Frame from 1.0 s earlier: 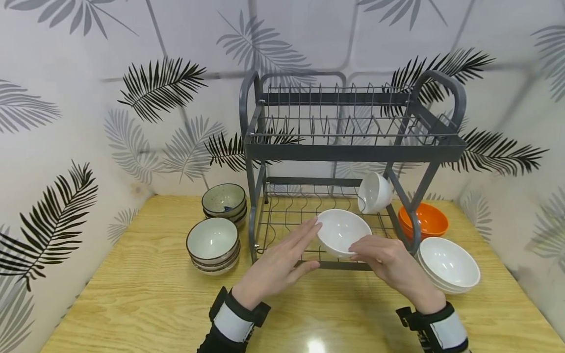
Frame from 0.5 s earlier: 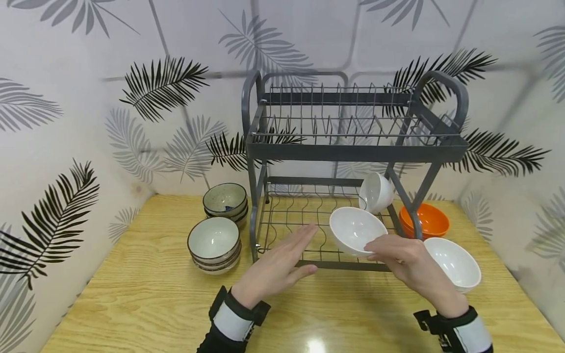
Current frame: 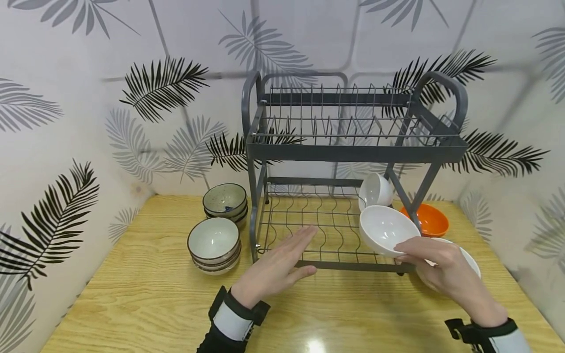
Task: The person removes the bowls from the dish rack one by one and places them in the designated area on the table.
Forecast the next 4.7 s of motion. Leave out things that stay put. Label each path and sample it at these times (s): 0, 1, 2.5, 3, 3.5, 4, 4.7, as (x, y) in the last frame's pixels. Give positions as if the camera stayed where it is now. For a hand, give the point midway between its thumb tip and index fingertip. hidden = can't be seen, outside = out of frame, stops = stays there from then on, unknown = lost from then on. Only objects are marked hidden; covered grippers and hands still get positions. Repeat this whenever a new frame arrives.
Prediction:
white bowl: (388, 230) (444, 238) (451, 258) (467, 254) stops
right hand: (391, 251) (441, 259) (436, 270) (436, 259) (411, 241) (378, 223) (365, 223)

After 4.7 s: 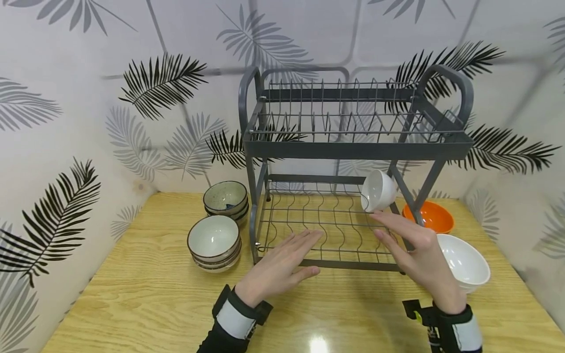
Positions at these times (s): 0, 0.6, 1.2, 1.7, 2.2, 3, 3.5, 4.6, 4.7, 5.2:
white bowl: (379, 191) (379, 191) (379, 191) (379, 191) (379, 191) (380, 190) (382, 189) (364, 192) (361, 194) (349, 205)
right hand: (365, 222) (368, 222) (373, 221) (379, 219) (382, 218) (385, 217) (383, 219) stops

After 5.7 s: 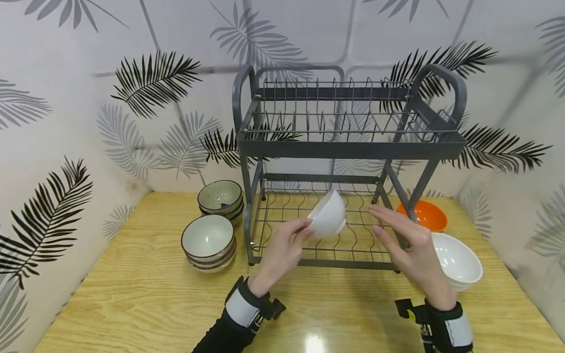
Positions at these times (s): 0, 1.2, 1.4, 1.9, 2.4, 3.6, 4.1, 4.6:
white bowl: (328, 216) (322, 239) (322, 238) (330, 231) (348, 234) (450, 232) (460, 245) (452, 253)
left hand: (316, 225) (304, 250) (303, 249) (315, 240) (314, 235) stops
right hand: (365, 218) (333, 253) (333, 253) (338, 249) (356, 254) (445, 255) (452, 264) (443, 270)

